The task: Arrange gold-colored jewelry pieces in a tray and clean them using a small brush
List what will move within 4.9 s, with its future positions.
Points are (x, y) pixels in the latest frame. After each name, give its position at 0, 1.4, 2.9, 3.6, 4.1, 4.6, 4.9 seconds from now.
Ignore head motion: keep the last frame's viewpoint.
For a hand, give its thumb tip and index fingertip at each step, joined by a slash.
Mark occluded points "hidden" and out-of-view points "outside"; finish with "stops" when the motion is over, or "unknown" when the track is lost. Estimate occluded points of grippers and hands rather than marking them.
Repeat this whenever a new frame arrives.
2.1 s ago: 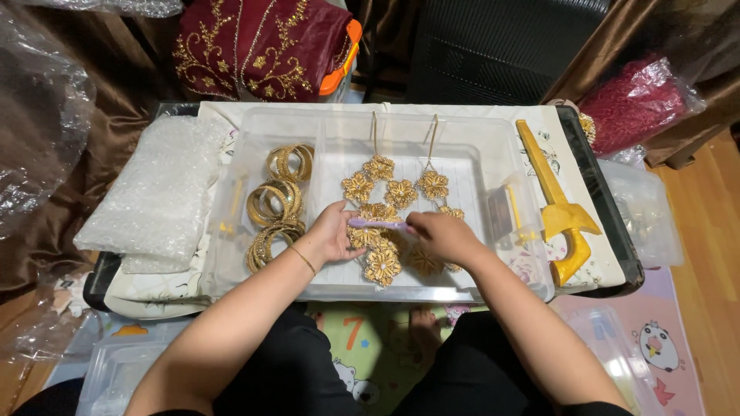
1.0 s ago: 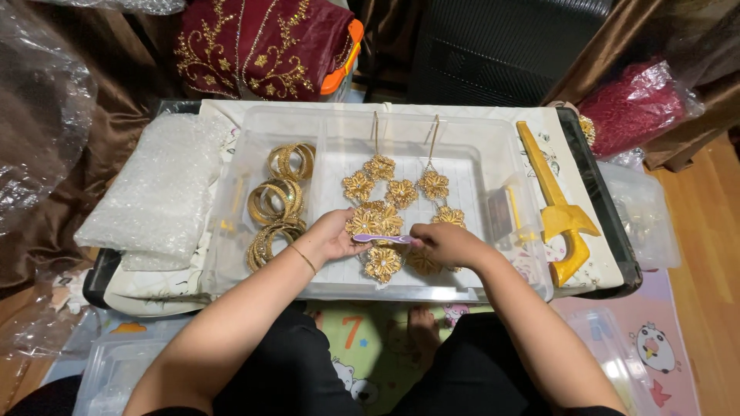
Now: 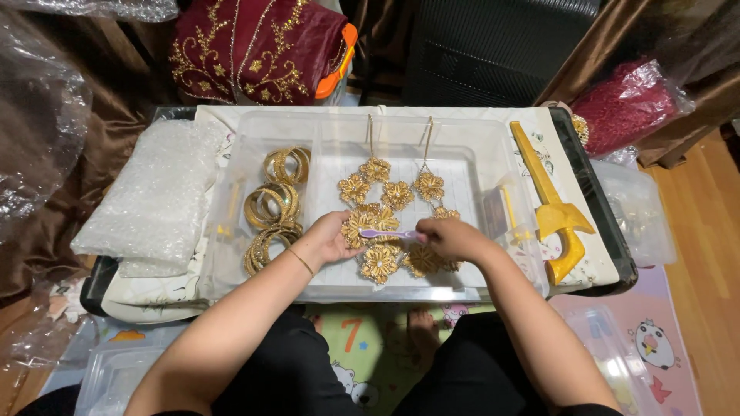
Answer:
purple toothbrush: (400, 235) (407, 225) (410, 221) (398, 227) (389, 231) (392, 227) (398, 220)
right hand: (424, 237)/(415, 232) (431, 236)/(420, 226) (430, 231)/(424, 226) (417, 230)/(427, 237) (404, 232)/(419, 242) (408, 225)/(422, 238) (412, 226)/(426, 237)

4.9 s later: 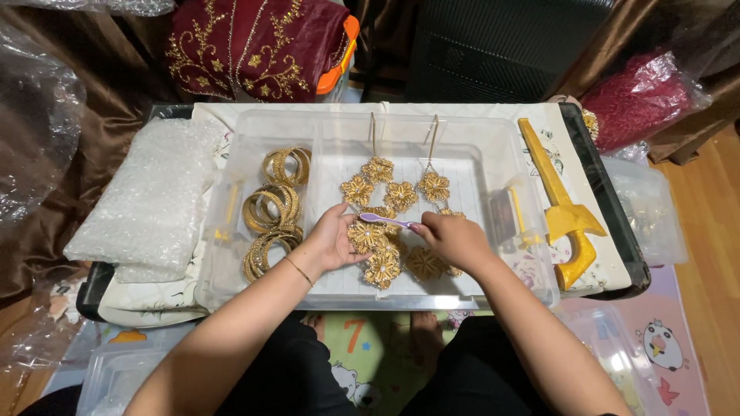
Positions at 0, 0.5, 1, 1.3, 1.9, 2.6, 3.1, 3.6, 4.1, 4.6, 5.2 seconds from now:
purple toothbrush: (399, 223) (393, 239) (393, 246) (394, 247) (416, 233) (398, 230) (402, 221) (392, 232) (397, 236) (411, 230) (416, 225)
right hand: (414, 229)/(428, 241) (413, 237)/(427, 247) (410, 244)/(425, 253) (413, 244)/(427, 252) (436, 233)/(446, 242) (418, 233)/(431, 243) (419, 230)/(430, 239) (412, 233)/(422, 240) (420, 232)/(429, 242) (431, 231)/(440, 239) (434, 229)/(442, 241)

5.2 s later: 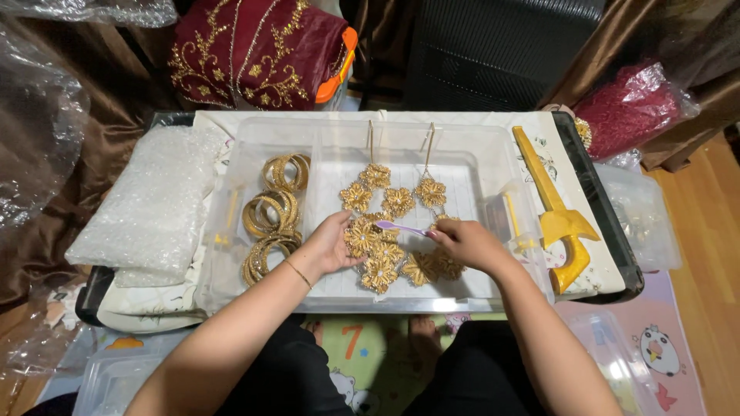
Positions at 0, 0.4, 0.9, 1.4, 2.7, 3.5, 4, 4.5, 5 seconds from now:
purple toothbrush: (413, 230) (400, 223) (393, 226) (395, 232) (394, 238) (399, 230) (407, 235) (417, 239) (414, 228)
right hand: (431, 234)/(439, 245) (419, 231)/(428, 244) (414, 231)/(426, 240) (417, 232)/(431, 239) (413, 239)/(423, 248) (417, 238)/(428, 247) (422, 239)/(433, 250) (434, 239)/(446, 249) (432, 229)/(439, 240)

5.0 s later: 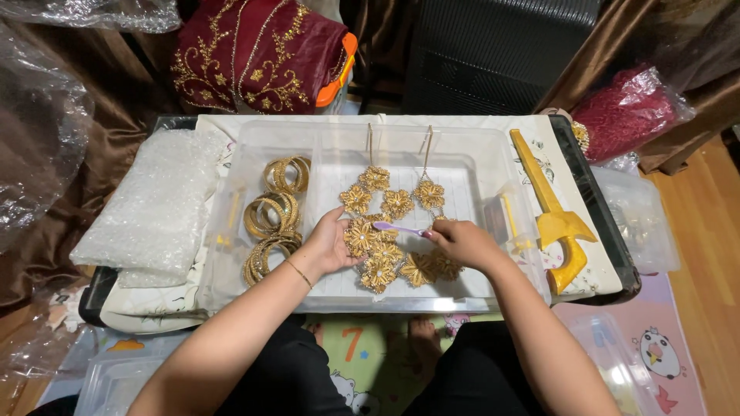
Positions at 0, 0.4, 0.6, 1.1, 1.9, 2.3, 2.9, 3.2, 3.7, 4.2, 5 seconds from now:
purple toothbrush: (412, 231) (407, 237) (403, 236) (394, 234) (396, 248) (389, 248) (385, 240) (390, 230) (399, 232) (399, 238) (398, 242)
right hand: (430, 231)/(437, 243) (425, 235)/(433, 244) (423, 238)/(433, 247) (415, 230)/(427, 242) (413, 245)/(427, 253) (410, 247)/(422, 254) (405, 236)/(416, 245) (410, 234)/(422, 242) (416, 238)/(425, 247) stops

